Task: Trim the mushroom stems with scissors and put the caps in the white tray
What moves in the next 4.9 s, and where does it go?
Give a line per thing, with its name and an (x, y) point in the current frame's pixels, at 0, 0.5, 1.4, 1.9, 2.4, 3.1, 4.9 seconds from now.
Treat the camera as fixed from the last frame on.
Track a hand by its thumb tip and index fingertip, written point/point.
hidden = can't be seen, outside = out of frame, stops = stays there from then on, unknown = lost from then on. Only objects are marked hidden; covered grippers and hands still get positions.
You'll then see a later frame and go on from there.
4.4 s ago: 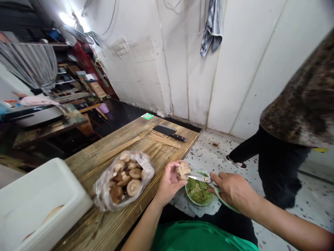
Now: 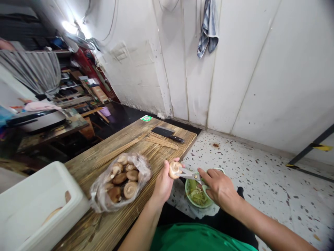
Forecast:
green-handled scissors: (197, 176) (197, 175) (206, 177) (207, 176) (212, 175) (201, 162) hidden
shiitake mushroom: (175, 169) (178, 173) (182, 164) (184, 164) (181, 165) (190, 172) (5, 236)
left hand: (167, 159)/(179, 158) (171, 162)/(181, 165) (184, 171)/(177, 156) (189, 173)/(181, 155) (183, 170)/(176, 158) (190, 178)/(188, 164) (88, 187)/(89, 180)
right hand: (202, 182)/(199, 171) (205, 177)/(204, 176) (206, 187)/(208, 179) (207, 186)/(210, 177) (214, 184)/(218, 183) (196, 178)/(198, 169) unknown

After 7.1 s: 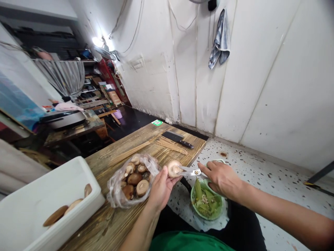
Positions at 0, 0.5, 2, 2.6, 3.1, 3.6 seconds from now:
green-handled scissors: (197, 172) (201, 175) (207, 180) (204, 176) (210, 164) (205, 168)
shiitake mushroom: (174, 169) (181, 174) (186, 168) (187, 168) (192, 171) (197, 176)
left hand: (167, 165)/(176, 164) (176, 169)/(182, 170) (194, 177)/(183, 159) (196, 176)/(183, 161) (200, 177)/(189, 160) unknown
right hand: (208, 178)/(199, 165) (215, 173)/(210, 172) (213, 188)/(211, 178) (213, 183)/(212, 181) (206, 174)/(207, 168) (205, 177)/(204, 168)

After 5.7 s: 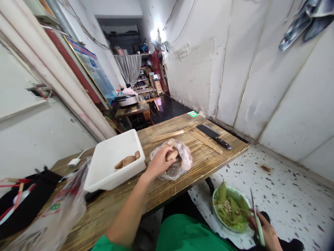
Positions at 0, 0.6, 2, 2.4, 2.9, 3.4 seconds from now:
green-handled scissors: (255, 213) (242, 192) (266, 198) (268, 202) (265, 199) (281, 212)
shiitake mushroom: (172, 155) (214, 176) (228, 173) (229, 175) (230, 177) (237, 180)
left hand: (176, 160)/(175, 152) (212, 168)/(216, 165) (238, 182)/(227, 161) (242, 186)/(228, 164) (244, 189)/(231, 165) (250, 192)/(241, 170)
right hand: (251, 209)/(246, 203) (259, 203)/(249, 186) (276, 209)/(275, 197) (275, 213)/(275, 199) (270, 212)/(270, 196) (280, 220)/(283, 223)

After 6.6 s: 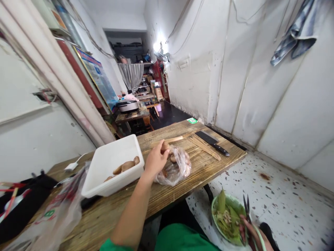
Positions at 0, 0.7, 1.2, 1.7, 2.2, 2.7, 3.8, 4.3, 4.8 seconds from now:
green-handled scissors: (248, 218) (253, 199) (257, 203) (266, 206) (261, 217) (269, 211) (267, 216) (268, 198) (264, 195)
shiitake mushroom: (165, 146) (224, 182) (231, 188) (234, 192) (233, 184) (242, 181) (237, 184) (257, 200) (254, 197)
left hand: (171, 152)/(169, 144) (218, 175)/(225, 172) (226, 179)/(232, 178) (229, 183)/(233, 179) (225, 173)/(234, 173) (239, 182)/(240, 172) (233, 182)/(233, 174) (253, 197)/(252, 188) (258, 200)/(255, 188)
right hand: (245, 217)/(237, 213) (264, 209)/(258, 193) (268, 214)/(266, 201) (288, 214)/(280, 207) (266, 233)/(267, 226) (273, 226)/(275, 218) (273, 230)/(275, 229) (264, 206)/(263, 192) (261, 204)/(260, 191)

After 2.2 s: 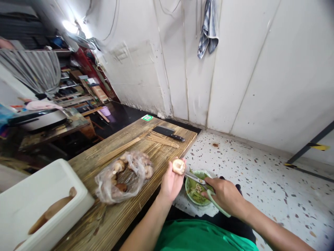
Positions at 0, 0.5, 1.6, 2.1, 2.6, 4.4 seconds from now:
green-handled scissors: (201, 181) (205, 174) (205, 178) (201, 165) (200, 164) hidden
shiitake mushroom: (178, 167) (183, 161) (183, 164) (197, 171) (194, 169) (14, 214)
left hand: (170, 160)/(179, 157) (180, 163)/(181, 154) (178, 164)/(179, 157) (192, 170)/(193, 162) (195, 170)/(194, 162) (13, 207)/(15, 199)
right hand: (205, 191)/(206, 185) (208, 183)/(209, 176) (208, 186)/(211, 184) (200, 173)/(199, 162) (198, 172)/(197, 162) unknown

